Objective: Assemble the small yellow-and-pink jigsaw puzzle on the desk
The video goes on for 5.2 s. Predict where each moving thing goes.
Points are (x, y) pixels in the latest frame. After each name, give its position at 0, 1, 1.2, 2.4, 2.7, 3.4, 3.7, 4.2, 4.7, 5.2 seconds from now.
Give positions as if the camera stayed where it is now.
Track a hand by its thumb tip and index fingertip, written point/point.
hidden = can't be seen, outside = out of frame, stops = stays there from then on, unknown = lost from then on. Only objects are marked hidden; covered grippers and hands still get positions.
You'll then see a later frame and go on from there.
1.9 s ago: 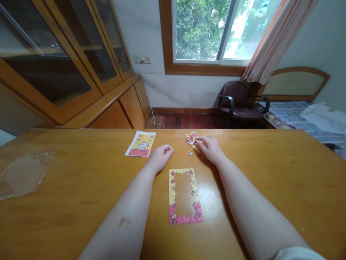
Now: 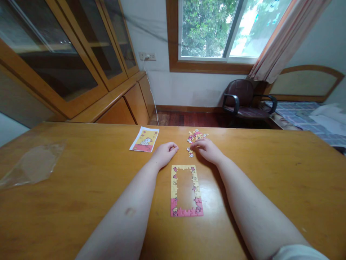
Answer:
yellow-and-white puzzle piece: hidden hidden hidden (219, 150) (198, 155) (197, 156) (197, 156) (197, 156) hidden hidden
left hand: (178, 149)/(177, 151) (187, 161)/(189, 149) (183, 158)/(186, 149) (183, 154)/(184, 149) (183, 155)/(184, 148) (185, 158)/(188, 154) (184, 156)/(188, 153) (184, 157)/(188, 152) (184, 156)/(186, 147) (184, 157)/(185, 150)
right hand: (198, 148)/(191, 148) (197, 153)/(189, 154) (197, 150)/(191, 152) (218, 149)/(220, 154) (197, 158)/(201, 163) (200, 148)/(193, 148) (206, 143)/(203, 142) (202, 146)/(198, 149) (190, 150)/(188, 145) (192, 148)/(188, 147)

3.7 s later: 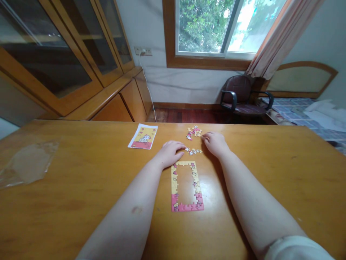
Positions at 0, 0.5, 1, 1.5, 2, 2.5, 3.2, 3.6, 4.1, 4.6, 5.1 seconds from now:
left hand: (183, 153)/(187, 149) (184, 153)/(187, 148) (183, 152)/(185, 143) (183, 153)/(185, 146) (183, 153)/(184, 145) (184, 153)/(185, 143) (182, 151)/(182, 141) (180, 150)/(179, 145) (180, 149)/(178, 141) (183, 153)/(184, 142) (182, 151)/(182, 139)
right hand: (205, 139)/(202, 138) (201, 142)/(197, 145) (189, 146)/(187, 142) (191, 144)/(188, 144) (191, 144)/(187, 143) (191, 142)/(191, 133) (190, 139)/(187, 137) (193, 137)/(191, 137) (191, 140)/(188, 140) (198, 134)/(197, 130) (190, 141)/(187, 139)

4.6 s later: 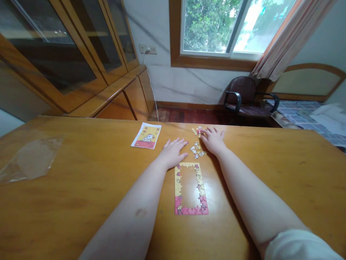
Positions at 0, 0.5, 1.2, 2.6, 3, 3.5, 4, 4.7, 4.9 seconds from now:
right hand: (202, 135)/(201, 131) (194, 142)/(191, 139) (197, 137)/(195, 133) (206, 135)/(205, 134) (208, 134)/(207, 136) (201, 136)/(200, 134) (201, 137)/(199, 138) (196, 144)/(187, 142) (195, 140)/(192, 136)

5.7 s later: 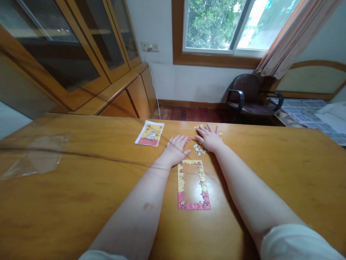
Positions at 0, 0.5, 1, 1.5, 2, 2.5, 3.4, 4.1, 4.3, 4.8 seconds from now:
pink puzzle piece with dark markings: hidden hidden hidden hidden hidden hidden (177, 142) (178, 147) (178, 146) (186, 166)
right hand: (196, 136)/(196, 129) (201, 141)/(201, 142) (208, 137)/(209, 128) (208, 132)/(207, 129) (203, 137)/(199, 134) (206, 141)/(204, 140) (218, 142)/(215, 141) (214, 145)/(211, 145) (207, 151)/(204, 151) (190, 172)/(188, 169)

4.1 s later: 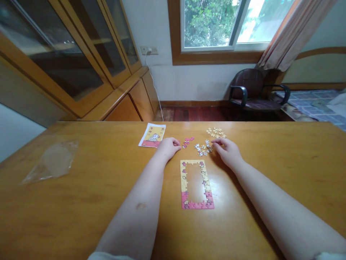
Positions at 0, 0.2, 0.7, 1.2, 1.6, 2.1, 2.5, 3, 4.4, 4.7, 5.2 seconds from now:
pink puzzle piece with dark markings: (180, 147) (180, 146) (187, 166) (187, 171) (188, 173) (187, 189) (187, 189) hidden (187, 189) stops
left hand: (179, 148)/(178, 146) (181, 147)/(180, 145) (188, 165)/(183, 163) (188, 171)/(181, 169) (187, 184)/(188, 162) (189, 202)/(190, 165) (189, 202)/(189, 164) (188, 202)/(188, 164) (181, 168)/(185, 163) (180, 160)/(178, 151) (186, 146)/(186, 144)
right hand: (215, 144)/(212, 144) (208, 150)/(205, 150) (192, 171)/(189, 169) (193, 175)/(188, 174) (193, 177)/(189, 177) (191, 195)/(189, 197) (191, 195)/(190, 197) unknown

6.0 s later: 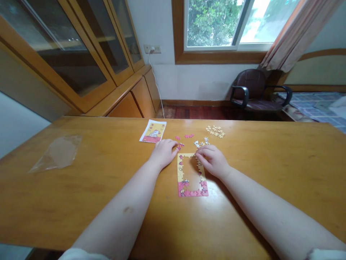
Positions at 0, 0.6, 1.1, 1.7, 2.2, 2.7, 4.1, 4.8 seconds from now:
pink puzzle piece with dark markings: (179, 147) (176, 148) (180, 148) (190, 156) (190, 160) (195, 175) (198, 182) (198, 183)
left hand: (178, 149)/(178, 147) (175, 147)/(176, 147) (178, 148)/(177, 149) (189, 156)/(187, 152) (191, 158)/(191, 149) (184, 154)/(188, 149) stops
right hand: (198, 155)/(196, 158) (199, 154)/(198, 158) (198, 155)/(198, 159) (193, 161)/(190, 161) (194, 163)/(190, 163) (198, 177)/(196, 177) (203, 186)/(197, 184) (202, 181)/(200, 180)

